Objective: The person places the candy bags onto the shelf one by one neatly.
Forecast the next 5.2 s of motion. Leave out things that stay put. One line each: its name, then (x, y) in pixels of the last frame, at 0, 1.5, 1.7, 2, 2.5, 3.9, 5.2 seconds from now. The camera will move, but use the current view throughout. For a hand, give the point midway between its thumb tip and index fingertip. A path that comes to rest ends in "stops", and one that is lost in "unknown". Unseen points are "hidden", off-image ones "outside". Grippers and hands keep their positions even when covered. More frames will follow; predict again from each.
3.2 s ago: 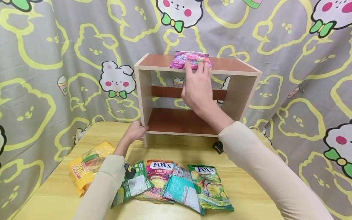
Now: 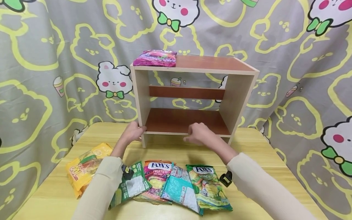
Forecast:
green and yellow Fox's candy bag: (208, 187) (208, 187) (209, 187) (213, 185) (225, 178) (227, 174) (226, 171)
right hand: (187, 139) (203, 174) (204, 173) (209, 170) (222, 162) (234, 167) (231, 166)

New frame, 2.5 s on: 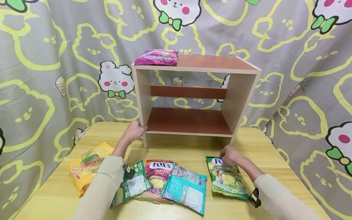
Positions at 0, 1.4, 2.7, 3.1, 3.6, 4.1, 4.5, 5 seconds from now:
green and yellow Fox's candy bag: (227, 178) (229, 174) (228, 171) (228, 169) (226, 166) (226, 165) (225, 163) (222, 154)
right hand: (223, 162) (235, 167) (233, 166) (232, 164) (231, 159) (231, 157) (230, 155) (226, 147)

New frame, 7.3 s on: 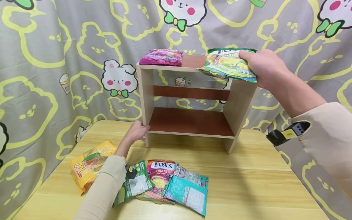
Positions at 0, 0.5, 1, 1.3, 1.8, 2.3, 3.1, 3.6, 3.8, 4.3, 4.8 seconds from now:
green and yellow Fox's candy bag: (229, 64) (227, 65) (224, 62) (222, 61) (220, 60) (216, 59) (214, 57) (215, 57) (215, 57) (212, 57) (202, 56)
right hand: (242, 55) (237, 55) (232, 57) (231, 63) (234, 60) (226, 63) (215, 56) (206, 65) (206, 66) (203, 68) (193, 68)

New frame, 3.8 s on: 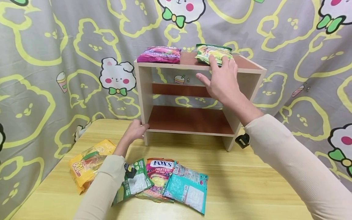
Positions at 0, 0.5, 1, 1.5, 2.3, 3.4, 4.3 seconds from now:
green and yellow Fox's candy bag: (214, 54) (211, 54) (201, 53) (199, 53) (197, 53) (199, 55) (199, 55)
right hand: (205, 64) (202, 65) (192, 65) unknown

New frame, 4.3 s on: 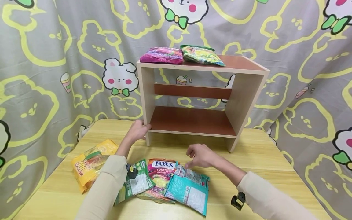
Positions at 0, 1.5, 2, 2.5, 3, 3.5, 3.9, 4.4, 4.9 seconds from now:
teal Fox's candy bag: (188, 188) (188, 188) (188, 188) (189, 189) (192, 186) (200, 175) (208, 157) (203, 151) (200, 156)
right hand: (186, 163) (188, 179) (188, 178) (189, 178) (194, 176) (200, 165) (207, 151) (208, 149) (205, 158)

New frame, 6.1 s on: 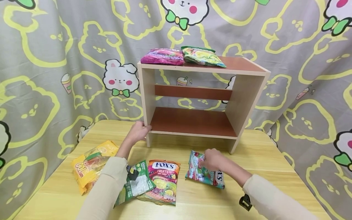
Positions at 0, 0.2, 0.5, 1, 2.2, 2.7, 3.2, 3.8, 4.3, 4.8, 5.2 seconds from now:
right hand: (203, 168) (204, 169) (200, 172) (199, 173) (208, 165) (205, 170) (205, 168) (209, 161) (214, 166) (210, 166) (210, 166)

